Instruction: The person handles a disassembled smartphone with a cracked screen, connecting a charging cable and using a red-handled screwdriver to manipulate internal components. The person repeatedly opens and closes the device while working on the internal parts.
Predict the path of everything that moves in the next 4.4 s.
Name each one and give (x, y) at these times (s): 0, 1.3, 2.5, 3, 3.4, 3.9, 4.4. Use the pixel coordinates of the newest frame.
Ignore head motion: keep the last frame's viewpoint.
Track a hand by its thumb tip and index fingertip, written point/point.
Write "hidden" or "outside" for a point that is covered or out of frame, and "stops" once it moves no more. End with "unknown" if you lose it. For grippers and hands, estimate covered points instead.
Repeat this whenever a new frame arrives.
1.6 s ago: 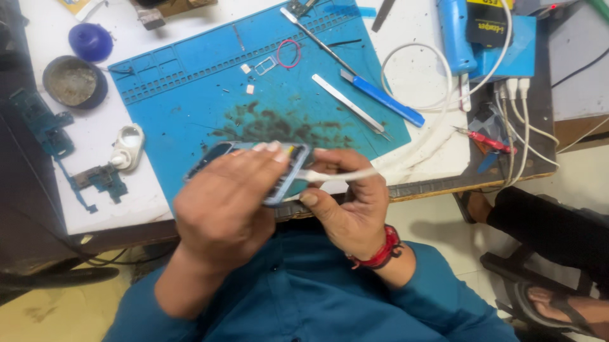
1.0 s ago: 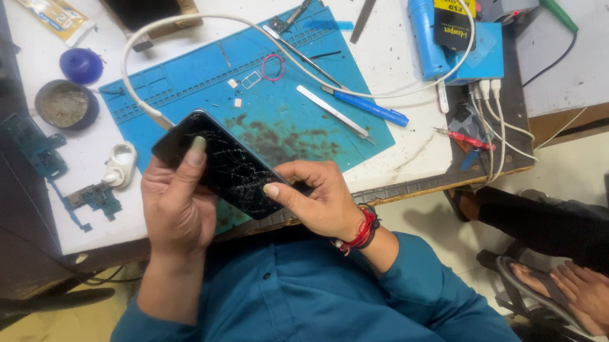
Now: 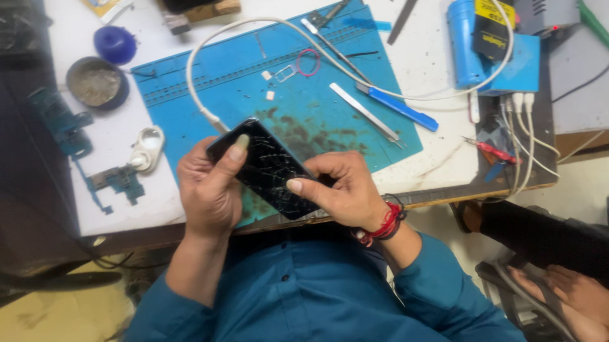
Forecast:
smartphone with cracked screen and open back: (265, 169) (280, 167) (275, 180) (273, 182) (273, 179) (296, 157) outside
white charging cable: (312, 40) (303, 30) (314, 57) (320, 61) (320, 61) (322, 72) (416, 84)
left hand: (237, 148)/(241, 143) (255, 150)/(263, 138) (249, 152)/(251, 148) (248, 156)/(249, 151) (246, 152)/(249, 144) (281, 168)/(285, 147) outside
right hand: (293, 186)/(296, 183) (303, 180)/(301, 178) (295, 194)/(302, 189) (294, 196)/(301, 190) (295, 193)/(300, 188) (313, 174)/(310, 154) (271, 32)/(261, 23)

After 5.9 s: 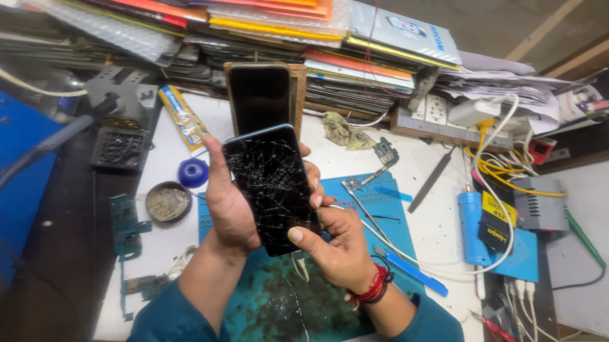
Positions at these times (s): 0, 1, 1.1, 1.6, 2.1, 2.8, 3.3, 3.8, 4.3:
left hand: (199, 138)/(302, 151) (205, 138)/(293, 149) (206, 136)/(295, 148) (206, 137)/(295, 154) (203, 141)/(293, 150) (201, 141)/(291, 157) (198, 141)/(290, 170) (201, 142)/(293, 162) (200, 142)/(292, 169)
right hand: (293, 234)/(298, 236) (292, 232)/(298, 237) (294, 233)/(299, 236) (294, 233)/(303, 239) (292, 236)/(300, 239) (291, 236)/(305, 241) (292, 237)/(314, 246) stops

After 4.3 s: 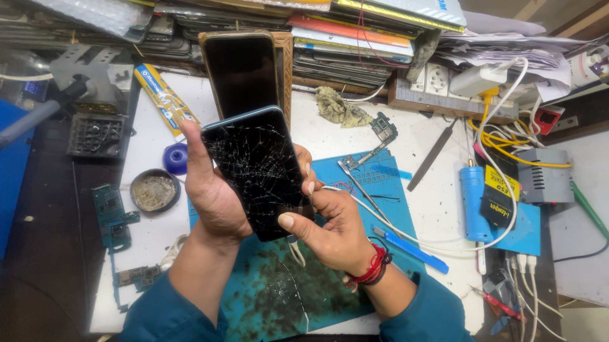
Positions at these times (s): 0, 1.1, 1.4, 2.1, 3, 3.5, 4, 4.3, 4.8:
smartphone with cracked screen and open back: (258, 172) (259, 172) (259, 172) (301, 160) (308, 302) (314, 300) (315, 288) (313, 286) (313, 282)
white charging cable: (398, 233) (398, 232) (397, 232) (348, 250) (406, 228) (411, 224) (401, 167) (403, 152) (403, 152)
left hand: (176, 126)/(278, 150) (178, 125)/(279, 146) (177, 126)/(280, 145) (146, 132)/(274, 114) (296, 326)/(284, 275) (298, 332)/(289, 272) (301, 319)/(290, 265) (300, 316)/(288, 269) (296, 312)/(284, 270)
right hand: (284, 221)/(307, 226) (286, 220)/(312, 226) (285, 222)/(307, 229) (337, 221)/(340, 204) (362, 319)/(364, 299) (380, 283)/(380, 266) (422, 252)/(428, 249) (380, 321)/(388, 323) outside

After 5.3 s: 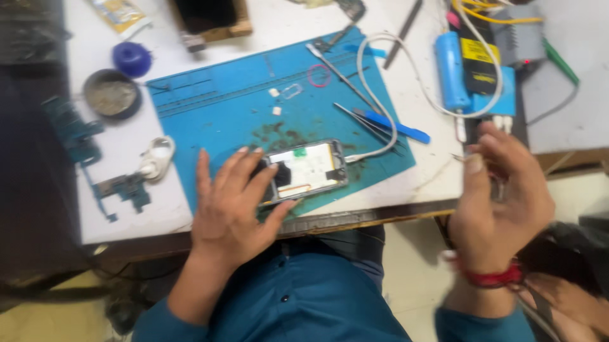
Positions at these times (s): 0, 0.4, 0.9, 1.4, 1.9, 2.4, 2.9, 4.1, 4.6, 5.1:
red-handled screwdriver: (478, 163) (477, 161) (449, 130) (304, 102) (304, 136) (292, 153) (282, 157) (293, 157) (293, 151) (284, 157)
left hand: (290, 204)/(269, 170) (292, 207)/(264, 159) (294, 199)/(260, 139) (266, 179)/(244, 146) (265, 177)/(252, 157) (260, 177)/(255, 171) (262, 176)/(258, 170) (263, 177)/(258, 169) (290, 197)/(253, 139) (293, 200)/(256, 135)
right hand: (482, 170)/(488, 148) (481, 176)/(489, 170) (445, 128)/(453, 126) (307, 105)/(317, 78) (312, 132)/(329, 103) (293, 155)/(311, 128) (293, 161)/(296, 126) (303, 164)/(316, 133) (307, 157)/(314, 125) (296, 158)/(288, 133)

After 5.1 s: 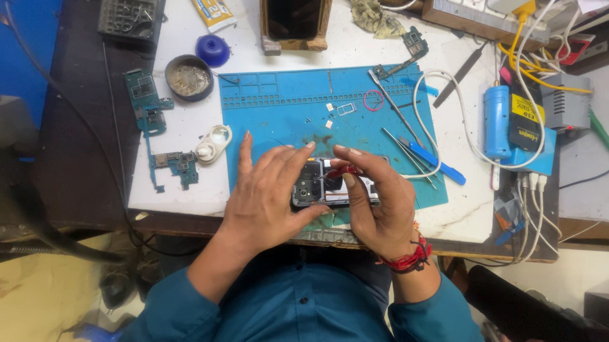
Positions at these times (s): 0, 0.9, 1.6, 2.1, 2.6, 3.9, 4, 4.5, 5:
red-handled screwdriver: (341, 171) (333, 173) hidden hidden hidden (346, 164) (347, 165) (338, 175) (343, 195)
left hand: (327, 212)/(309, 144) (329, 212)/(309, 145) (328, 210)/(308, 144) (328, 210)/(309, 145) (327, 211)/(305, 144) (299, 184)/(296, 177) (298, 184)/(296, 177) (303, 189)/(301, 179) (322, 213)/(310, 147)
right hand: (346, 174)/(349, 150) (332, 173)/(345, 162) (333, 175)/(358, 169) (329, 177)/(352, 165) (330, 171)/(355, 167) (348, 165)/(364, 139) (346, 169)/(363, 143) (329, 179)/(352, 136) (346, 201)/(352, 179)

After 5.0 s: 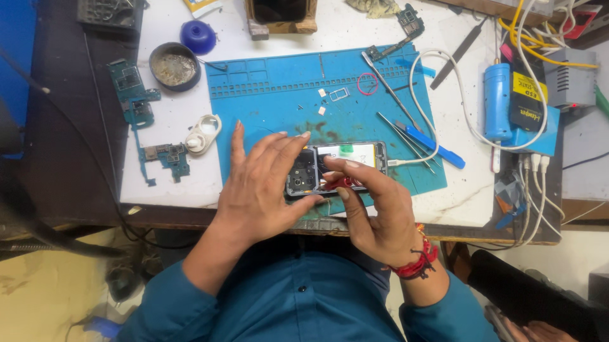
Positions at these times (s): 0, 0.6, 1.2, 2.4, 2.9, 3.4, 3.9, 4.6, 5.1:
red-handled screwdriver: (338, 182) hidden hidden (365, 105) (358, 126) (342, 158) (335, 163) (334, 145) (323, 133)
left hand: (319, 202)/(304, 134) (320, 200)/(304, 134) (318, 200)/(301, 134) (321, 198)/(294, 128) (301, 172)/(288, 144) (290, 167)/(287, 160) (290, 173)/(290, 163) (318, 196)/(286, 118) (318, 197)/(278, 114)
right hand: (342, 189)/(346, 165) (331, 194)/(359, 194) (332, 197)/(350, 195) (361, 105)/(376, 83) (356, 129)/(372, 104) (341, 166)/(355, 139) (330, 168)/(345, 133) (335, 152)/(346, 126) (322, 142)/(332, 116)

